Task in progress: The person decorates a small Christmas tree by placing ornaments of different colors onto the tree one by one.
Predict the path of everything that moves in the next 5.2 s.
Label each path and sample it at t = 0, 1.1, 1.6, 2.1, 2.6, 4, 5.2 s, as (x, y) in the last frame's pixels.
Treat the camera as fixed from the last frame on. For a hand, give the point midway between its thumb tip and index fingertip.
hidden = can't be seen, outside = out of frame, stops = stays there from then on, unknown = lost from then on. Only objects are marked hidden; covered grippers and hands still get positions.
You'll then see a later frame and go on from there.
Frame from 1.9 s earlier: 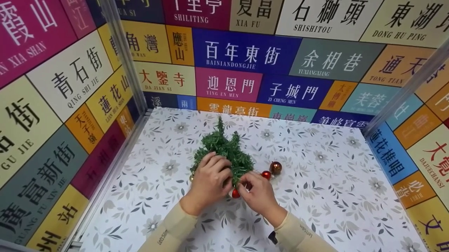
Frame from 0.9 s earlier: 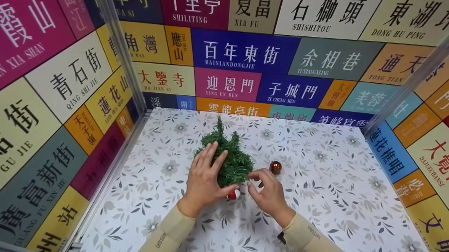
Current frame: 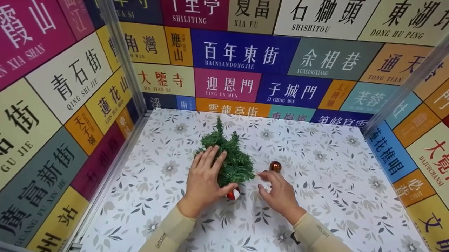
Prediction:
shiny red ball ornament: hidden (265, 174) (265, 175) (265, 174) (265, 174) (263, 171) (254, 175)
left hand: (235, 164) (232, 165) (228, 165) (224, 164) unknown
right hand: (264, 176) (271, 170) (269, 171) (269, 171) (269, 172) (267, 168) (260, 172)

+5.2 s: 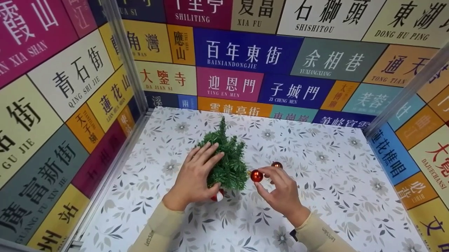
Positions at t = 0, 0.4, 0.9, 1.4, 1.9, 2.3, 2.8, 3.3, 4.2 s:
shiny red ball ornament: (256, 176) (250, 177) (245, 179) (244, 179) (244, 184) (242, 191) (227, 197) (232, 197) (238, 199)
left hand: (226, 164) (233, 166) (238, 173) (235, 172) (233, 172) (235, 175) (235, 176) (237, 177) (238, 184)
right hand: (262, 173) (256, 174) (251, 176) (250, 176) (250, 180) (248, 187) (249, 184) (244, 182) (250, 190)

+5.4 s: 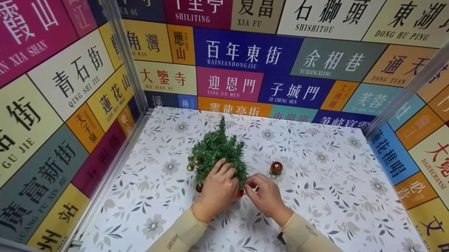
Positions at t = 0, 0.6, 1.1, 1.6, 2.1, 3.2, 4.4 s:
right hand: (250, 182) (250, 186) (249, 185) (250, 185) (252, 185) (263, 177) (278, 167)

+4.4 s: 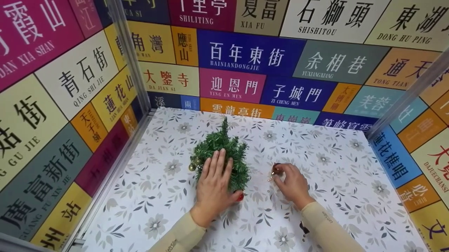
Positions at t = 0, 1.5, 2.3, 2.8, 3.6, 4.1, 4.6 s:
shiny bronze ball ornament: (277, 169) (278, 168) (279, 170) (280, 170) (279, 169) (273, 167) (261, 171)
left hand: (241, 171) (230, 173) (223, 174) stops
right hand: (280, 169) (283, 164) (283, 166) (283, 166) (284, 165) (278, 165) (267, 168)

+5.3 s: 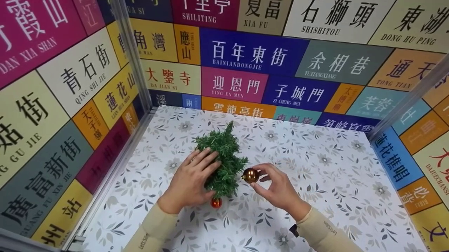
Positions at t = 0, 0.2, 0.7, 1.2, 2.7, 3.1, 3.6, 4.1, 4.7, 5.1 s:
shiny bronze ball ornament: (250, 175) (247, 176) (243, 179) (240, 181) (239, 189) (230, 200) (233, 199) (236, 195) (236, 191) (235, 191)
left hand: (223, 174) (223, 172) (228, 172) (233, 177) (230, 178) (229, 178) (230, 178) (228, 178) (227, 172) (227, 170)
right hand: (256, 173) (254, 175) (249, 177) (247, 178) (244, 184) (241, 182) (234, 185) (237, 181) (238, 175) (237, 174)

